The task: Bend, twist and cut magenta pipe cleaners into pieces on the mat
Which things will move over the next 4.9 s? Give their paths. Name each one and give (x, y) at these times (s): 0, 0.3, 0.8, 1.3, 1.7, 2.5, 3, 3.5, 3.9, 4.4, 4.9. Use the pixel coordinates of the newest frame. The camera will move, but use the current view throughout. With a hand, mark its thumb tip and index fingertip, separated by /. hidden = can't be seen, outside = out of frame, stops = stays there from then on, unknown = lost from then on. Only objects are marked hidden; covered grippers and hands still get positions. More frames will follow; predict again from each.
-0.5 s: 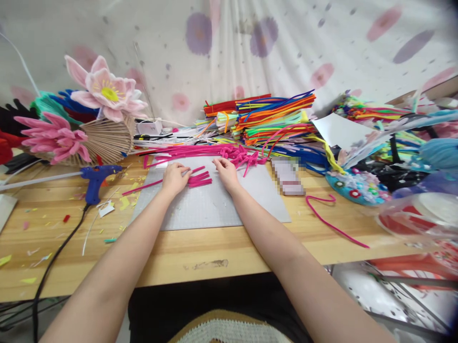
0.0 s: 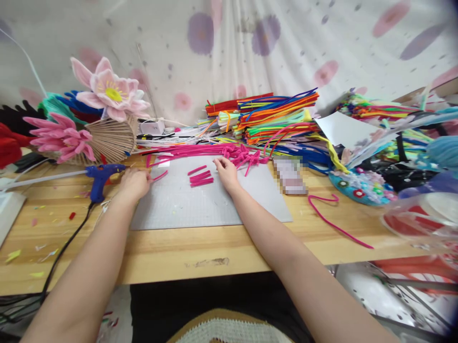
short magenta pipe cleaner: (172, 178) (190, 173) (199, 168) (197, 170) (196, 171) (197, 172) (201, 173) (202, 174) (204, 176) (205, 186) (203, 184)
short magenta pipe cleaner: hidden hidden hidden hidden hidden hidden hidden hidden (161, 161) (179, 164) (187, 161)
right hand: (215, 160)/(212, 163) (197, 174)/(197, 170) (203, 165)/(207, 168) (199, 171)/(205, 174) (196, 174)/(203, 177) (205, 163)/(197, 169) (204, 168)/(200, 172) (203, 166)/(203, 168) (204, 166)/(207, 167) (210, 171)/(208, 169) (208, 184)/(204, 178)

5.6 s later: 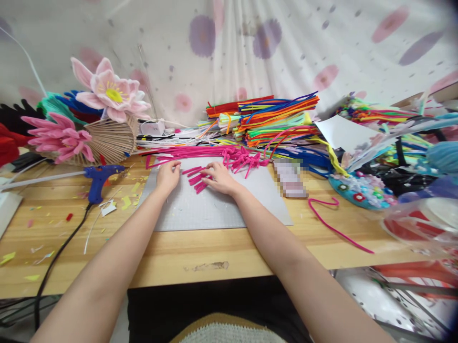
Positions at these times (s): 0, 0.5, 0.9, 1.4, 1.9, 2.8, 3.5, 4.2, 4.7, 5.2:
short magenta pipe cleaner: (148, 162) (148, 162) (164, 164) (183, 167) stops
short magenta pipe cleaner: hidden (160, 162) (160, 162) (160, 162) (174, 163) (202, 164) (189, 175) (194, 177) (195, 175) (198, 179)
left hand: (179, 166)/(181, 164) (152, 165)/(146, 160) unknown
right hand: (203, 179)/(200, 174) (200, 170)/(200, 160) (204, 168)/(204, 161) (207, 167)/(206, 163) (208, 166)/(207, 164) (208, 159)/(207, 164) (199, 171)/(203, 172) (208, 164)/(198, 168) (209, 163)/(200, 168) (205, 165)/(205, 170)

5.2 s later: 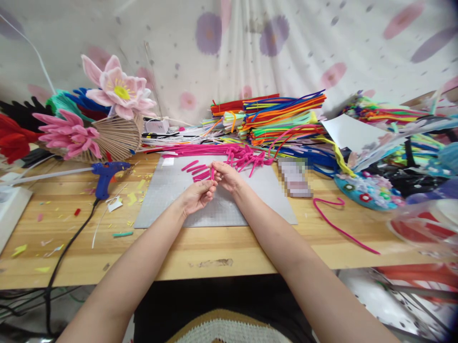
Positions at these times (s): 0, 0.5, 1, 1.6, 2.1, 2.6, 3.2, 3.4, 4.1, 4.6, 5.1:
short magenta pipe cleaner: (213, 173) (213, 175) (198, 164) (199, 169) hidden hidden hidden hidden hidden hidden hidden
long magenta pipe cleaner: hidden hidden hidden hidden hidden hidden (204, 134) (197, 121) (205, 143) (209, 153) (207, 161)
long magenta pipe cleaner: hidden hidden hidden hidden hidden hidden hidden hidden hidden (212, 155) (260, 181)
left hand: (213, 182)/(215, 184) (220, 184)/(216, 189) (191, 172)/(191, 172) (188, 166)/(192, 164) (197, 156)/(197, 154) (200, 156)/(199, 150) (195, 146)/(196, 146) (179, 128)/(180, 127) (204, 154)/(204, 155) (185, 165)/(187, 174) (188, 171)/(193, 175)
right hand: (210, 162)/(210, 168) (209, 165)/(214, 168) (214, 159)/(211, 161) (213, 167)/(211, 167) (215, 166)/(213, 166) (215, 167)/(211, 167) (212, 166)/(216, 156) (215, 164)/(220, 154) (213, 162)/(206, 148) (229, 154)/(227, 157) (233, 165)/(227, 164)

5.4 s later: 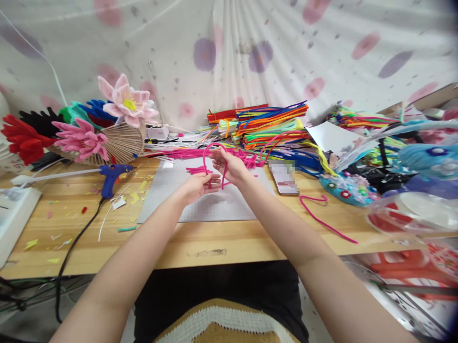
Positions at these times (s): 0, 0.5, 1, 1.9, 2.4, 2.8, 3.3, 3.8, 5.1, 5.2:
smartphone: (284, 178) (284, 178) (284, 178) (284, 178) (284, 178) (284, 178) (284, 178) (291, 191) (287, 186) (287, 186)
long magenta pipe cleaner: (212, 146) (211, 149) (206, 152) (217, 167) (215, 171) (215, 170) (201, 162) (198, 163) (190, 167) (189, 167)
left hand: (213, 175)/(220, 176) (219, 178)/(222, 184) (221, 183)/(220, 188) (214, 186)/(216, 185) (211, 188)/(216, 182) (213, 189)/(216, 187) (203, 179)/(206, 176) (199, 179)/(203, 176) (182, 177)/(186, 181) (181, 177)/(186, 181)
right hand: (221, 149)/(213, 151) (216, 149)/(210, 152) (210, 152)/(205, 154) (223, 151)/(210, 155) (221, 150)/(214, 154) (222, 146)/(218, 150) (270, 152)/(270, 158) (280, 162)/(278, 159) (222, 156)/(214, 177) (219, 157)/(209, 179)

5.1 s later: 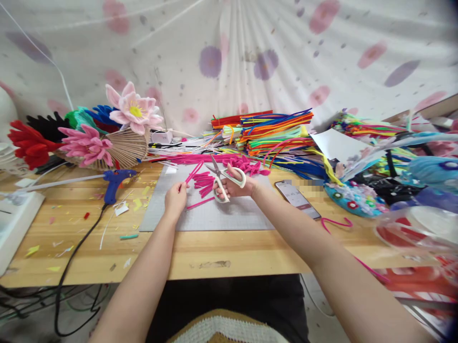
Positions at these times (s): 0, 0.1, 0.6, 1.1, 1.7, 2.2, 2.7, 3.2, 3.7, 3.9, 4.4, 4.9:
white-handled scissors: (226, 179) (222, 180) (221, 174) (219, 171) (233, 202) (237, 208) (237, 208) (237, 208) (237, 208) (237, 208) (237, 208) (241, 205)
long magenta pipe cleaner: (193, 173) (193, 173) (203, 176) (202, 177) (180, 175) stops
long magenta pipe cleaner: (203, 202) (203, 202) (203, 202) (203, 202) (203, 202) (224, 194) (204, 163) (199, 164) (204, 170) (207, 174) (194, 174) (195, 177)
left hand: (185, 184)/(189, 187) (185, 183)/(189, 187) (194, 185)/(198, 189) (193, 186)/(197, 191) (172, 181)/(161, 173) (202, 196)/(202, 198) (201, 180)/(205, 183) (202, 183)/(206, 183) (202, 185)/(205, 188) (200, 185)/(205, 190) (186, 185)/(191, 188) (185, 187)/(189, 191)
right hand: (227, 164)/(218, 185) (224, 164)/(213, 187) (228, 161)/(211, 175) (227, 158)/(217, 173) (242, 203)/(238, 199) (238, 190)/(233, 183) (207, 169)/(211, 173) (201, 167)/(207, 169) (205, 164)/(211, 168) (210, 159)/(216, 165) (234, 186)/(231, 185) (250, 202)/(244, 198)

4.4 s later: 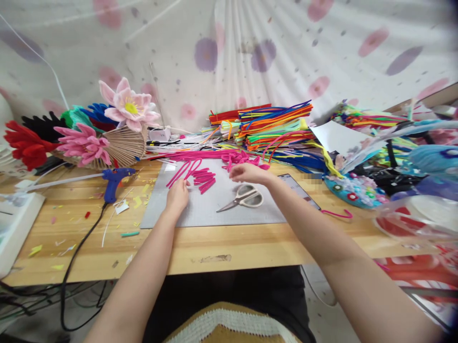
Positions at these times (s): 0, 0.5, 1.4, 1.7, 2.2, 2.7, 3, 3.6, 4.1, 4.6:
white-handled scissors: (242, 199) (239, 199) (210, 174) (209, 170) (210, 170) (216, 172) (230, 169) (279, 156) (272, 158) (277, 160)
long magenta pipe cleaner: (192, 170) (192, 172) (189, 171) (195, 173) (197, 174) (191, 174) (183, 171) (191, 182) (190, 183) (188, 186)
left hand: (185, 181)/(191, 185) (184, 184)/(188, 187) (183, 183)/(186, 187) (187, 185)/(190, 188) (192, 187)/(193, 190) (184, 184)/(188, 186) (180, 184)/(184, 185) (188, 185)/(187, 179) (190, 185)/(189, 180) (195, 176)/(198, 175)
right hand: (233, 181)/(230, 180) (249, 196)/(244, 193) (213, 162)/(203, 187) (214, 158)/(201, 180) (217, 155)/(204, 175) (216, 157)/(212, 184) (223, 177)/(228, 179) (280, 160)/(280, 156) (276, 162)/(276, 160) (217, 174)/(215, 168)

